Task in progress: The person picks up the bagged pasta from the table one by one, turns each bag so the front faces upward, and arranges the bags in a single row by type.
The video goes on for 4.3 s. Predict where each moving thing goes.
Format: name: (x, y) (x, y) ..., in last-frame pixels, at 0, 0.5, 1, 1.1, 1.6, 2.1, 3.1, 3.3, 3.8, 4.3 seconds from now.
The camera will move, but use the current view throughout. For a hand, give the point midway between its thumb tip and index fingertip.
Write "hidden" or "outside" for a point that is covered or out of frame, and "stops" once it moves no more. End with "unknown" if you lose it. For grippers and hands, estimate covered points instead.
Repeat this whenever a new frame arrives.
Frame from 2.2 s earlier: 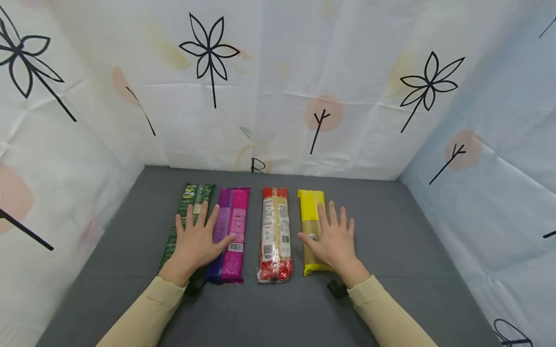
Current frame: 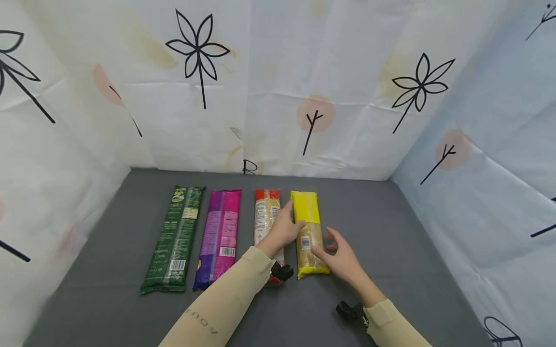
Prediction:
yellow spaghetti bag: (309, 232) (310, 232) (311, 233) (311, 233) (310, 232) (311, 228) (307, 216) (305, 212) (296, 212) (293, 213)
left hand: (297, 210) (302, 219) (302, 219) (302, 219) (301, 221) (301, 215) (301, 205) (299, 204) (291, 204) (287, 203)
right hand: (319, 238) (318, 242) (321, 246) (320, 245) (313, 246) (315, 237) (313, 231) (311, 232) (303, 237) (299, 241)

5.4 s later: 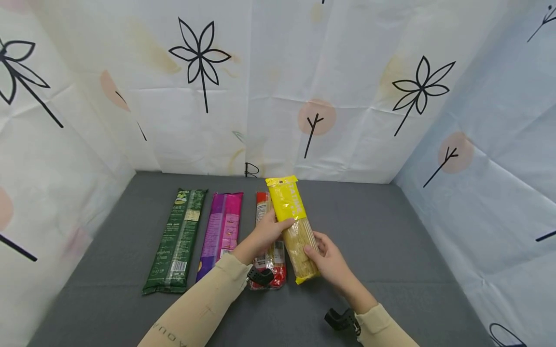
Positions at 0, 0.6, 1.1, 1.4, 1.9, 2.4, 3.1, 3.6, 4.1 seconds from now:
yellow spaghetti bag: (294, 227) (296, 226) (296, 226) (297, 226) (308, 223) (324, 218) (337, 219) (335, 223) (335, 224)
left hand: (291, 214) (294, 227) (294, 225) (295, 223) (304, 224) (319, 229) (333, 243) (332, 249) (330, 249)
right hand: (306, 240) (308, 238) (307, 239) (308, 238) (319, 235) (335, 229) (347, 227) (346, 230) (346, 232)

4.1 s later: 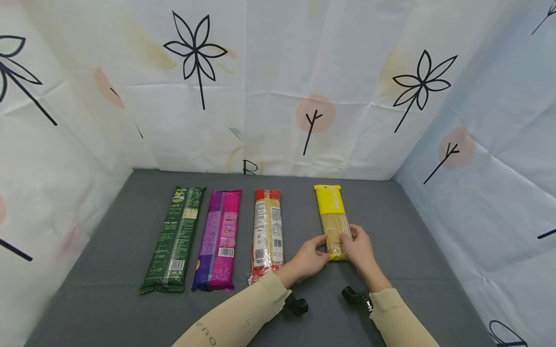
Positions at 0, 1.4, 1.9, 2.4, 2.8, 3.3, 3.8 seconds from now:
left hand: (329, 247) (266, 220) (258, 227) (259, 231) (261, 232) (265, 230) (266, 229)
right hand: (345, 230) (294, 227) (280, 238) (275, 244) (275, 244) (278, 242) (279, 240)

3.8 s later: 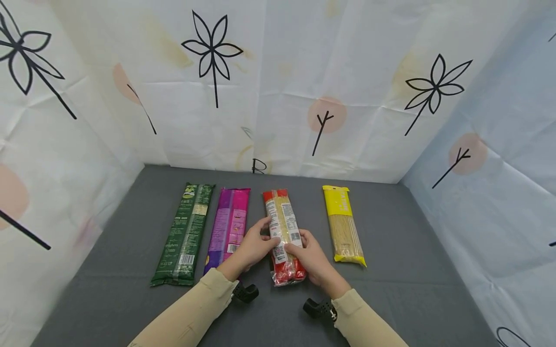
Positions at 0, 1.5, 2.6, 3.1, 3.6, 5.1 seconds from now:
red spaghetti bag: (283, 235) (280, 212) (272, 213) (279, 223) (277, 227) (301, 222)
left hand: (274, 227) (275, 216) (265, 204) (269, 208) (268, 210) (291, 231)
right hand: (287, 239) (286, 232) (283, 234) (291, 230) (287, 234) (305, 226)

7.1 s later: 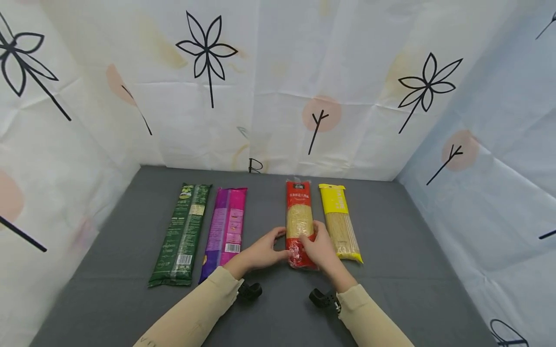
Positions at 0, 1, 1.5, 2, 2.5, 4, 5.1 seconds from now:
purple spaghetti bag: (226, 234) (226, 234) (226, 234) (228, 234) (232, 236) (244, 231) (236, 204)
left hand: (288, 240) (235, 222) (223, 216) (224, 217) (224, 216) (233, 212) (227, 194)
right hand: (306, 227) (272, 216) (253, 231) (244, 237) (241, 240) (251, 233) (242, 226)

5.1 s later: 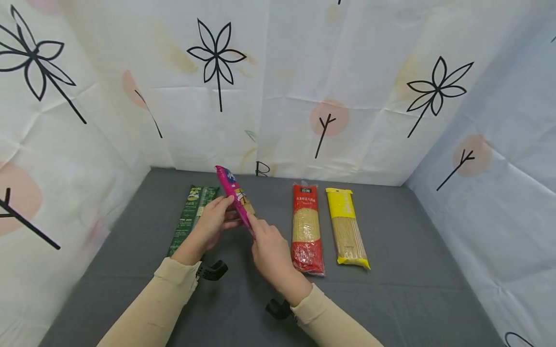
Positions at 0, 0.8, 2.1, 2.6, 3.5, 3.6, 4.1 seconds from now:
purple spaghetti bag: (242, 206) (241, 214) (246, 233) (250, 235) (265, 223) stops
left hand: (234, 196) (231, 200) (231, 198) (239, 204) (252, 226) (252, 227) (248, 229)
right hand: (248, 228) (240, 236) (254, 250) (259, 247) (270, 232) stops

